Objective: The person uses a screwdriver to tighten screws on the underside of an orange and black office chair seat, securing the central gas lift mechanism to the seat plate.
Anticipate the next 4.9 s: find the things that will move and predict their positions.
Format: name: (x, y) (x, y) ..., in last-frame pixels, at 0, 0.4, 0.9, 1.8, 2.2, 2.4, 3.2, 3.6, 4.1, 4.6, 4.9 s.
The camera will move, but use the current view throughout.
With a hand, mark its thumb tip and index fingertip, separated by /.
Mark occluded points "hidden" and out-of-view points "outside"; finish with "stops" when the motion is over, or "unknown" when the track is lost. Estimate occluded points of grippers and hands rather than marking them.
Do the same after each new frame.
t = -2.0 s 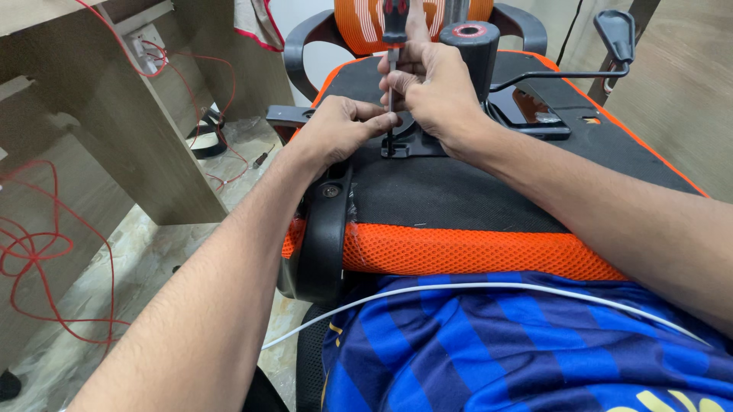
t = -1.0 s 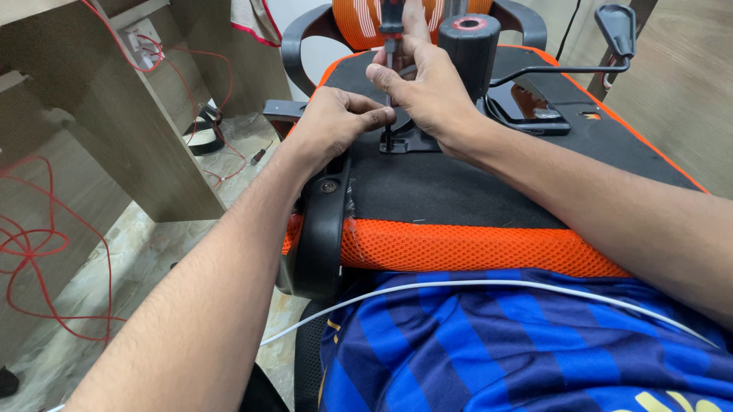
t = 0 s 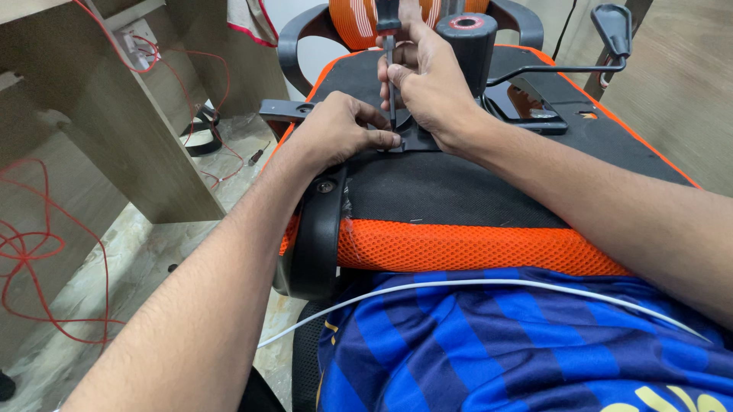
red and black screwdriver: (389, 34) (386, 31) (377, 38) (360, 74) (335, 68) (344, 67) (345, 74) (351, 95) (336, 90) (346, 93) (348, 95)
long black bolt: (394, 140) hidden hidden hidden hidden hidden hidden hidden (394, 156) stops
left hand: (398, 147)/(385, 132) (411, 158)/(387, 140) (413, 157)/(393, 145) (349, 83)/(356, 85) (323, 37)/(337, 73) (332, 34)/(346, 68) (335, 42)/(356, 64) (379, 78)/(373, 87) (358, 73)/(358, 87) (370, 81)/(366, 95) (373, 83)/(369, 97)
right hand: (388, 64)/(377, 36) (390, 56)/(377, 26) (395, 71)/(382, 37) (371, 96)/(364, 82) (358, 70)/(344, 82) (347, 104)/(339, 68) (363, 91)/(351, 84) (384, 115)/(379, 120) (391, 133)/(383, 119) (386, 139)/(390, 135) (385, 137)/(390, 134)

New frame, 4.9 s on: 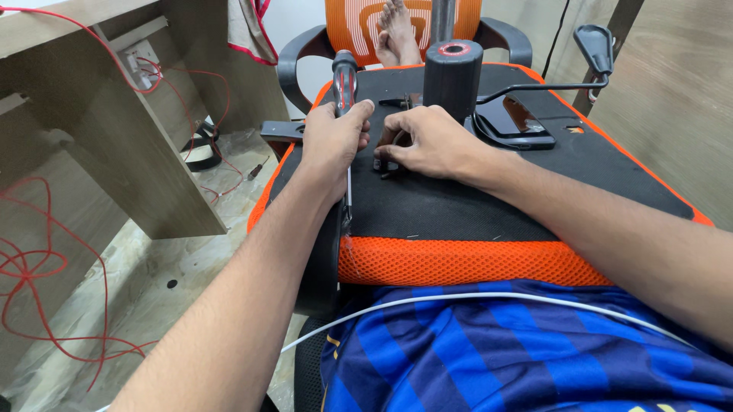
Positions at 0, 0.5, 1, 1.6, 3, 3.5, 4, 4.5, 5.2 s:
long black bolt: (391, 174) (391, 174) (391, 174) (391, 174) hidden hidden (395, 175) (419, 187) (453, 188)
right hand: (381, 155)/(386, 151) (370, 159)/(389, 149) (378, 132)/(386, 133) (381, 158)/(374, 150) (375, 163)/(395, 153) (379, 173)/(398, 155) (395, 175)/(400, 165) (417, 182)/(422, 188) (371, 174)/(395, 150)

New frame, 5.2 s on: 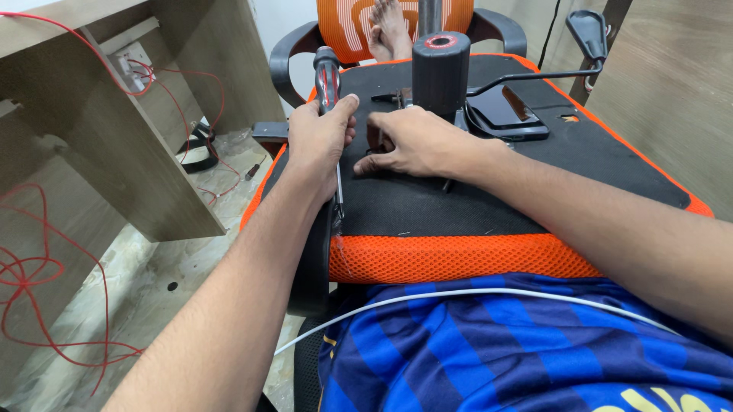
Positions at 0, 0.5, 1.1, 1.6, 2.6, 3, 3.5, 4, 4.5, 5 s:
red and black screwdriver: (330, 110) (330, 111) (330, 110) (328, 98) (366, 66) (363, 66) (364, 67) (360, 68) stops
left hand: (355, 98)/(352, 110) (356, 99)/(353, 111) (355, 97)/(352, 111) (330, 69)/(349, 100) (339, 140)/(355, 120) (340, 139)/(355, 121) (373, 145)/(377, 137) (375, 142)/(372, 135) stops
right hand: (362, 171)/(385, 147) (368, 170)/(371, 154) (369, 161)/(387, 146) (353, 119)/(355, 136) (361, 83)/(361, 44) (361, 83)/(361, 39) (352, 90)/(350, 66) (349, 90)/(361, 61) (346, 86)/(361, 62) (344, 90)/(362, 72)

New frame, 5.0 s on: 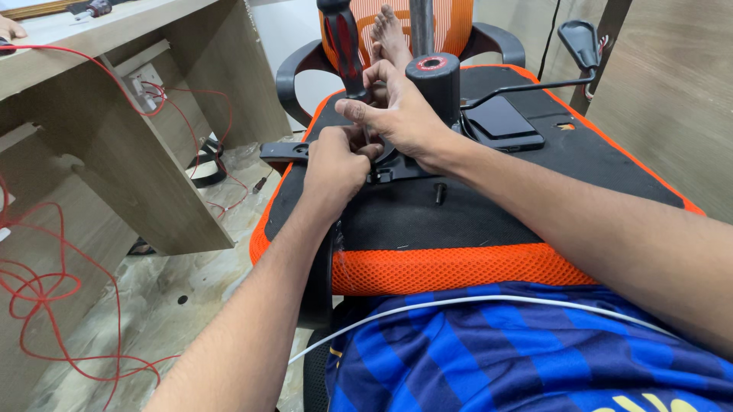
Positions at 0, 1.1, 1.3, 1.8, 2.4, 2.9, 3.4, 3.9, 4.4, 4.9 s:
red and black screwdriver: (355, 88) (361, 89) (355, 88) (360, 84) (356, 88) (359, 88) (359, 85) (366, 82) (366, 69) (346, 69)
left hand: (375, 150)/(371, 148) (376, 155)/(373, 145) (373, 154)/(381, 144) (374, 154)/(383, 144) (371, 157)/(386, 142) (368, 158)/(383, 142) (380, 144)/(381, 143) (349, 101)/(344, 84) (380, 57)/(350, 64) (357, 61)/(355, 56)
right hand: (342, 105)/(359, 86) (350, 108)/(360, 85) (358, 100)/(347, 87) (361, 99)/(351, 81) (356, 96)/(351, 82) (368, 89)/(349, 79) (357, 85)/(340, 69) (348, 88)/(347, 77) (360, 102)/(351, 87) (355, 127)/(350, 127)

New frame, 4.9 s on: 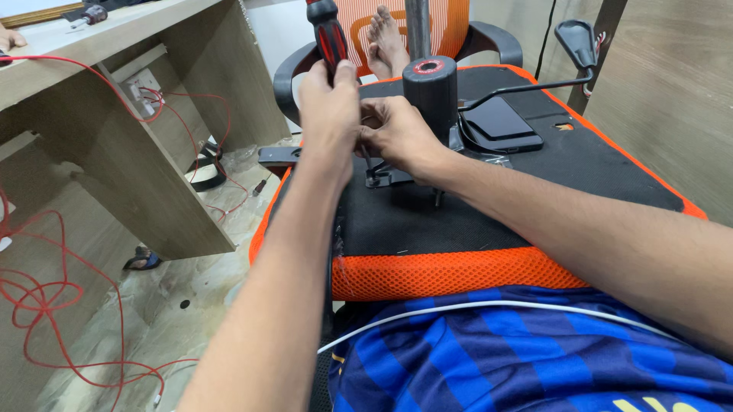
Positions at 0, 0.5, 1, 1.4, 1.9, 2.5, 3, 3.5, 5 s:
red and black screwdriver: (340, 74) (341, 71) (348, 81) (346, 74) (344, 75) (363, 64) (513, 58) (509, 64) (500, 72)
left hand: (351, 66)/(349, 62) (360, 37)/(363, 60) (362, 54)/(365, 72) (372, 56)/(357, 80) (365, 41)/(370, 63) (358, 24)/(379, 56) (490, 129)/(492, 127) (475, 147)/(478, 145) (472, 141)/(478, 137)
right hand: (351, 133)/(346, 132) (359, 154)/(350, 161) (362, 157)/(364, 160) (356, 155)/(348, 158) (356, 152)/(349, 154) (375, 77)/(358, 56) (523, 6)/(501, 29) (513, 17)/(503, 48) (499, 22)/(499, 35)

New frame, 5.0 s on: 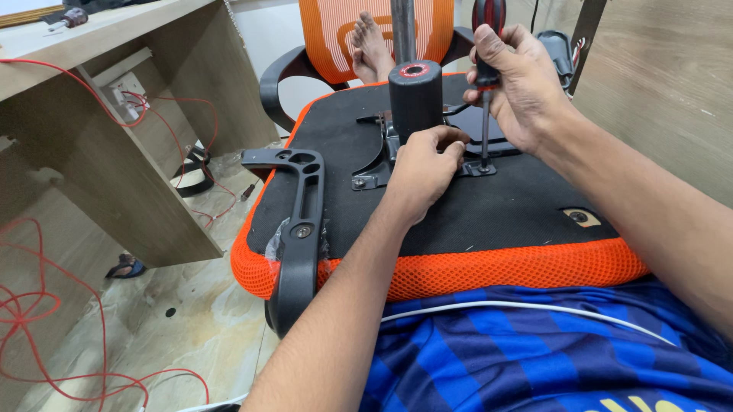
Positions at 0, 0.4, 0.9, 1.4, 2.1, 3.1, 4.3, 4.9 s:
right hand: (485, 29)/(485, 41) (475, 41)/(485, 33) (496, 29)/(469, 53) (470, 48)/(473, 43) (483, 35)/(476, 48) (503, 23)/(475, 43) (500, 22)/(476, 55) (477, 45)/(487, 38)

